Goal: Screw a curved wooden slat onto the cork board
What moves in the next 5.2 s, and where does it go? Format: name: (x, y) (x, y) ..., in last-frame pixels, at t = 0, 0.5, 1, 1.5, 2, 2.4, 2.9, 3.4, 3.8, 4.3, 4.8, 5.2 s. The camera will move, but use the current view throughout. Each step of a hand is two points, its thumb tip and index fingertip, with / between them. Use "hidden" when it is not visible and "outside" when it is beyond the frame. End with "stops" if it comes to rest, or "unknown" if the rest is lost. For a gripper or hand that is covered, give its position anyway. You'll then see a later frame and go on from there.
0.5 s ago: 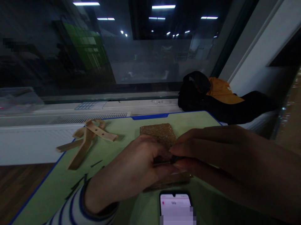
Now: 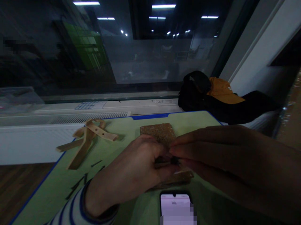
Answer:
small black screwdriver: (174, 161) (174, 161) (174, 160) (174, 160) (178, 158) (175, 161) (173, 163) (173, 160) (174, 161) (173, 163) (171, 162) (169, 169)
left hand: (181, 167)/(177, 167) (182, 167)/(178, 171) (180, 167)/(178, 172) (178, 166)/(177, 173) (179, 167)/(178, 170) (181, 167)/(178, 170) (170, 175)/(167, 175) (160, 170)/(157, 176) (159, 170)/(158, 177) (158, 170)/(156, 178) (160, 169)/(156, 180) (159, 168)/(159, 175)
right hand: (193, 165)/(170, 154) (192, 166)/(171, 157) (190, 164)/(172, 156) (183, 167)/(171, 163) (192, 173)/(173, 156) (195, 163)/(177, 164) (187, 164)/(177, 171) (190, 163)/(173, 158) (203, 178)/(180, 169) (185, 175)/(169, 160) (189, 169)/(172, 161) (184, 175)/(171, 174)

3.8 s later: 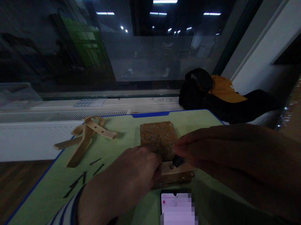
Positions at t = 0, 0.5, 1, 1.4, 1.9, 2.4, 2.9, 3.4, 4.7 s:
small black screwdriver: (177, 161) (177, 162) (174, 162) (173, 169) (173, 166) (173, 162) (176, 166) (177, 162) (181, 151)
right hand: (209, 179)/(184, 169) (189, 176)/(172, 159) (194, 169)/(175, 161) (188, 176)/(174, 174) (184, 175)/(175, 174) (201, 179)/(175, 162) (193, 178)/(173, 168) (185, 174)/(173, 169) (185, 161)/(179, 151)

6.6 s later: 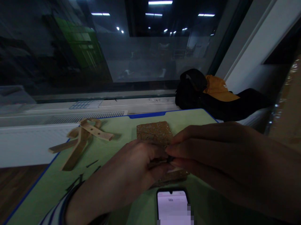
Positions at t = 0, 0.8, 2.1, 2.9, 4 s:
right hand: (185, 163)/(170, 161) (183, 165)/(163, 160) (179, 164)/(170, 158) (184, 164)/(168, 155) (183, 161)/(169, 155)

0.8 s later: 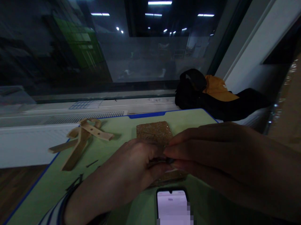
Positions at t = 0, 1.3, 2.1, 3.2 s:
right hand: (183, 165)/(163, 159) (179, 163)/(169, 158) (183, 163)/(168, 154) (183, 160)/(168, 154)

